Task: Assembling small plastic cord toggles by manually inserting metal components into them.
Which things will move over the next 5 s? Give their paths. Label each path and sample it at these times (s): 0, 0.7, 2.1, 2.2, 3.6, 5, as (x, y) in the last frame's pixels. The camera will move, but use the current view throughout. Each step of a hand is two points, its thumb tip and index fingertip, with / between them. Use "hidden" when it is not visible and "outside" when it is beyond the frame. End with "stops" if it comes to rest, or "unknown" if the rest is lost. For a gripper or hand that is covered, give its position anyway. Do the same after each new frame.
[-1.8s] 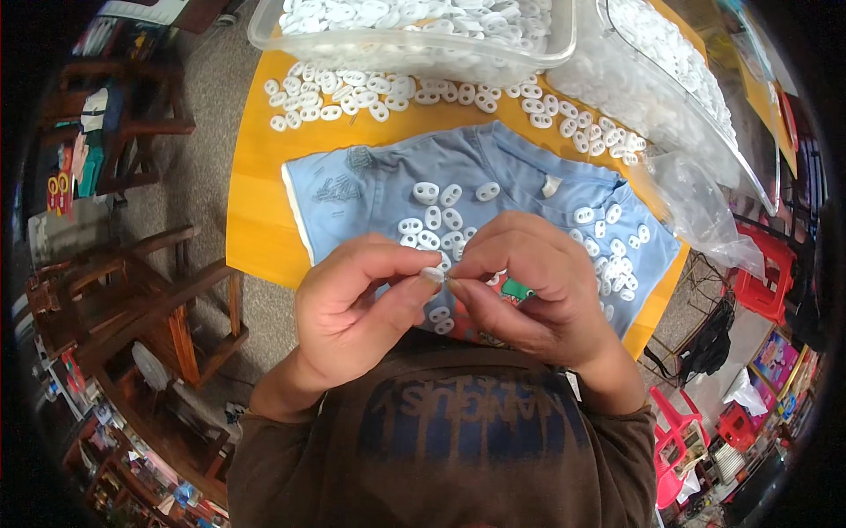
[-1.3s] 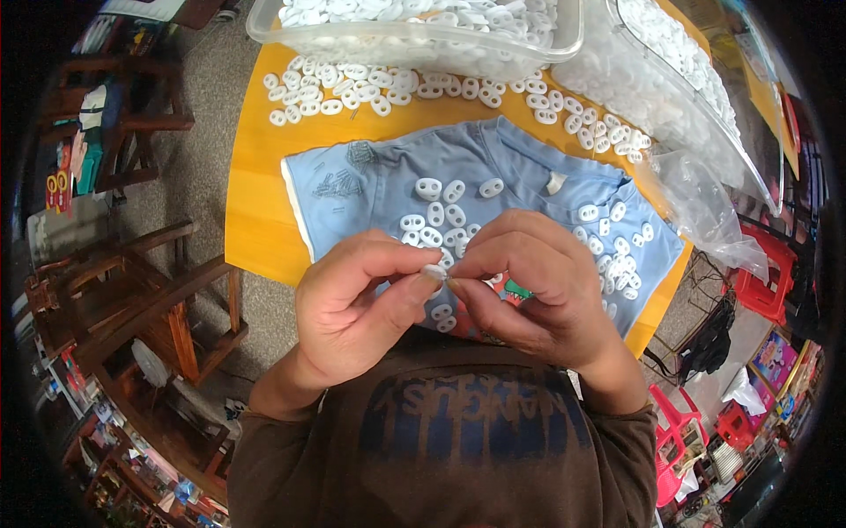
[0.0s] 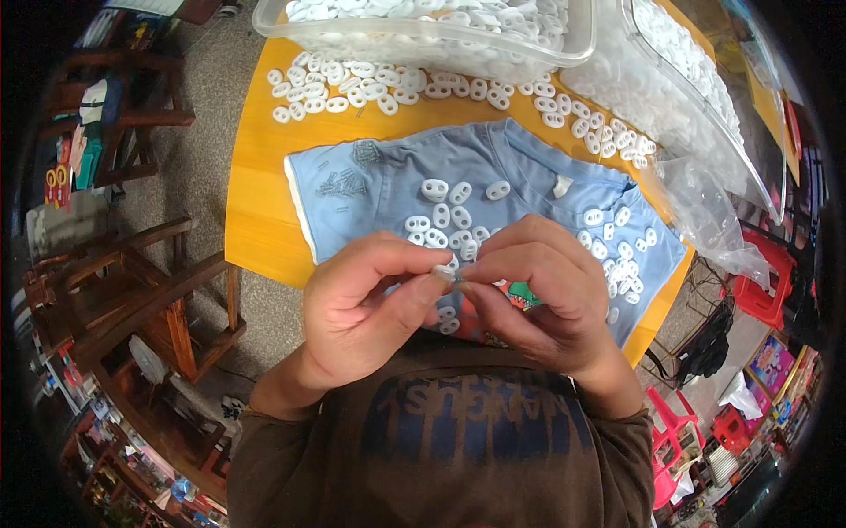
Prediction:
white plastic toggle insert: (444, 272) (461, 280) (442, 275) (442, 276) (538, 307) (543, 316)
small metal spring: (457, 280) (472, 289) (448, 287) (448, 288) (549, 310) hidden
left hand: (431, 287)/(440, 257) (444, 294)/(461, 263) (428, 283)/(443, 253) (428, 286)/(443, 256) (528, 311)/(548, 285) (532, 332)/(544, 278)
right hand: (471, 287)/(477, 272) (482, 297)/(488, 282) (499, 315)/(491, 283) (499, 316)/(490, 283) (577, 324)/(571, 286) (570, 328)/(580, 294)

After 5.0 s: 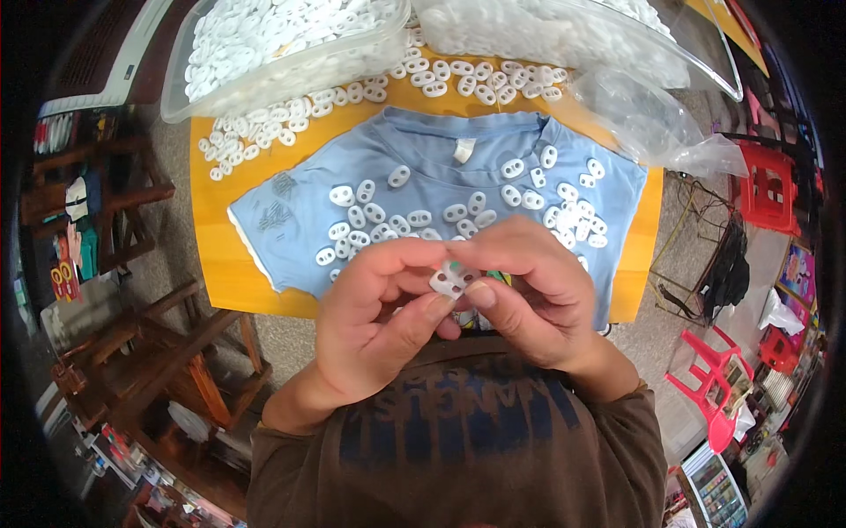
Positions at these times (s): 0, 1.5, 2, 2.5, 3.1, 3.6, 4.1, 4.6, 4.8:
white plastic toggle insert: (446, 285) (457, 303) (467, 304) (466, 297) (454, 294) (454, 315) (464, 340) hidden hidden
white oval toggle shell: (461, 273) (462, 283) (471, 286) (469, 284) (455, 282) (454, 304) (464, 326) (375, 290) (326, 278)
left hand: (439, 305)/(435, 246) (441, 322)/(444, 257) (446, 326)/(440, 264) (448, 320)/(441, 271) (436, 317)/(423, 266) (430, 336)/(425, 292) (439, 346)/(437, 309) (358, 295)/(360, 276) (311, 286)/(310, 261)
right hand: (475, 291)/(460, 251) (464, 319)/(451, 254) (471, 321)/(458, 262) (472, 310)/(454, 264) (457, 308)/(443, 260) (450, 329)/(440, 278) (461, 353)/(460, 302) (486, 310)/(478, 287) (524, 291)/(511, 278)

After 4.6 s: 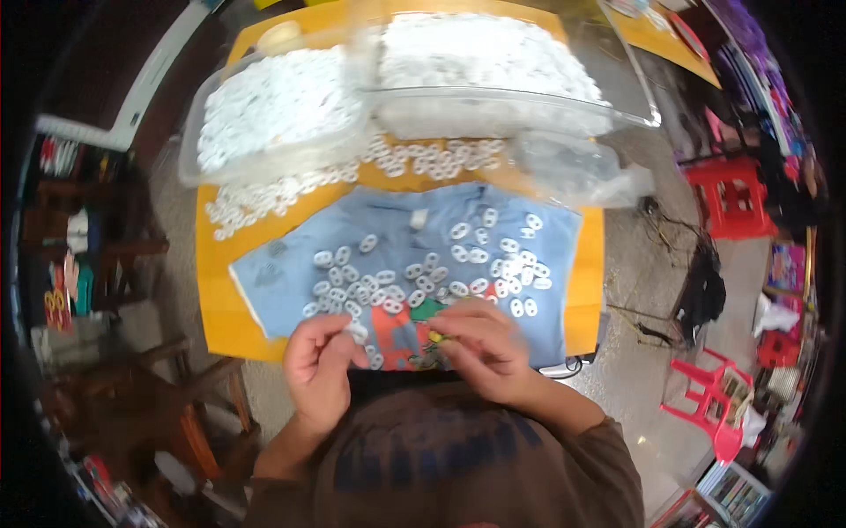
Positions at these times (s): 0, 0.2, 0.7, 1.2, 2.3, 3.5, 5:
white oval toggle shell: (356, 331) (316, 321) (215, 338) hidden hidden hidden hidden
small metal spring: hidden hidden hidden hidden hidden (372, 325) (392, 326)
left hand: (342, 335)/(343, 320) (304, 327)/(304, 307) (210, 347)/(207, 331) (225, 385)/(215, 375) (273, 284)/(268, 270) (362, 321)/(368, 319) (387, 335)/(383, 320)
right hand: (446, 346)/(435, 325) (479, 330)/(466, 320) (482, 322)/(475, 313) (464, 334)/(456, 326) (477, 304)/(472, 291) (408, 330)/(393, 307) (402, 331)/(397, 315)

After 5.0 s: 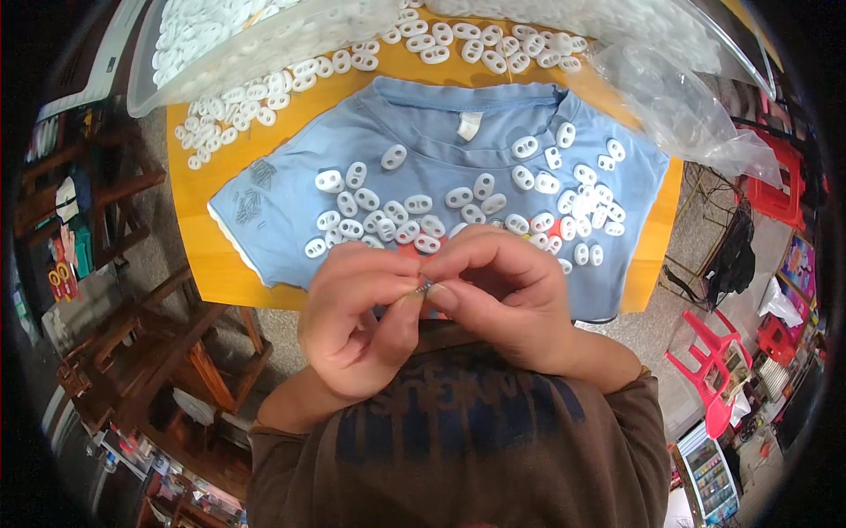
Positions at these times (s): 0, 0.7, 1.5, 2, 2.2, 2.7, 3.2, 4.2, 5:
small metal spring: (426, 286) (433, 289) (433, 289) (546, 304) (565, 297) (618, 281) (615, 295) (610, 283) (590, 272)
left hand: (417, 297)/(413, 281) (420, 292)/(411, 284) (403, 283)/(392, 272) (252, 226)/(245, 211) (346, 235)/(346, 214) (475, 243)/(497, 223) (536, 237)/(561, 217) (568, 206)/(580, 195) (576, 273)/(580, 254)
right hand: (440, 294)/(433, 271) (444, 298)/(441, 281) (445, 290)/(436, 287) (538, 306)/(549, 298) (559, 297)/(572, 290) (609, 282)/(621, 275) (606, 294)/(620, 286) (599, 283)/(618, 275) (596, 277)/(591, 269)

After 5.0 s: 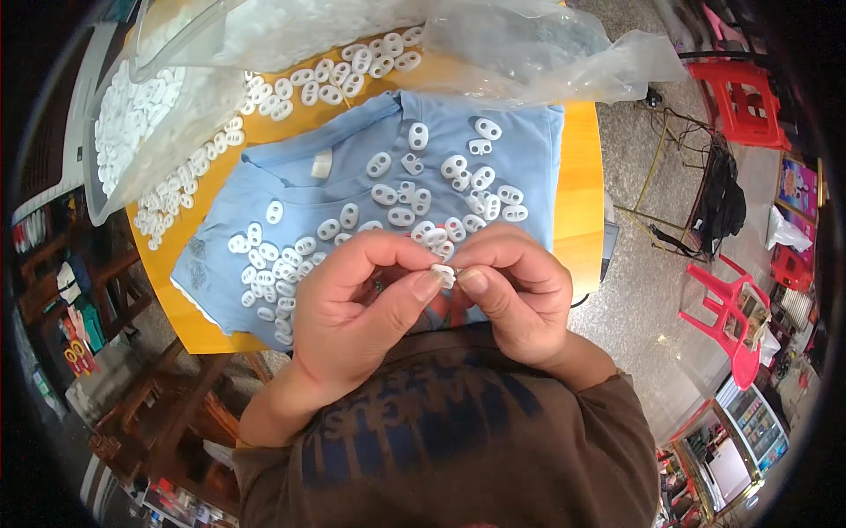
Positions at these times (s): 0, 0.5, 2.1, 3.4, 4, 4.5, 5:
small metal spring: (456, 275) (445, 278) (424, 298) (389, 304) (341, 301) (313, 301) (323, 313)
white plastic toggle insert: (443, 276) (432, 275) (414, 295) (382, 299) (329, 300) (300, 298) (309, 311)
white oval toggle shell: (400, 216) (400, 216) (400, 216) (400, 216) (391, 217) (385, 217) (346, 283)
left hand: (426, 281)/(428, 261) (417, 280)/(416, 263) (397, 306)/(399, 278) (380, 311)/(376, 290) (324, 309)/(318, 287) (298, 312)/(285, 289) (303, 325)/(298, 282)
right hand: (464, 278)/(457, 271) (453, 288)/(452, 275) (430, 308)/(431, 291) (398, 311)/(396, 290) (423, 230)/(399, 202) (430, 222)/(427, 202) (403, 268)/(402, 255)

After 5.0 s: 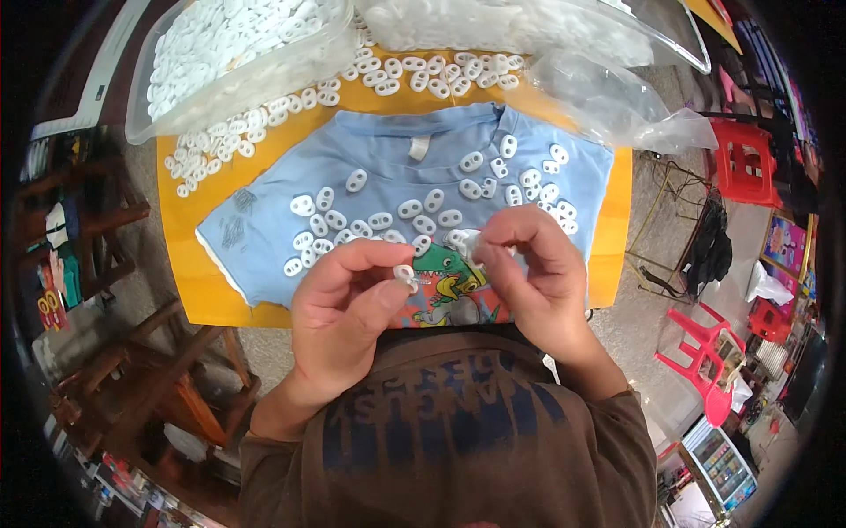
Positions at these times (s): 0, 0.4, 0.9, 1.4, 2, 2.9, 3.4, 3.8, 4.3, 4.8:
small metal spring: (422, 281) (443, 256) (440, 269) (436, 273) (454, 284) (459, 280) hidden hidden hidden hidden
white plastic toggle insert: (406, 277) (430, 253) (426, 266) (420, 272) (438, 280) (446, 279) (449, 280) (465, 283) (474, 295) (491, 318)
white oval toggle shell: (478, 247) (459, 263) (459, 265) (472, 266) (497, 273) (501, 271) (488, 272) (497, 268) (504, 275) (526, 300)
left hand: (397, 290)/(398, 247) (420, 269)/(420, 231) (415, 280)/(414, 244) (409, 287)/(411, 254) (431, 292)/(431, 259) (441, 290)/(441, 258) (446, 294)/(443, 259) (456, 300)/(451, 246) (462, 312)/(458, 259) (479, 334)/(470, 289)
right hand: (486, 254)/(492, 242) (469, 279)/(461, 250) (468, 280)/(455, 255) (482, 278)/(457, 245) (499, 299)/(487, 264) (491, 294)/(488, 255) (486, 295)/(479, 259) (495, 289)/(481, 252) (483, 316)/(471, 257) (521, 342)/(484, 274)

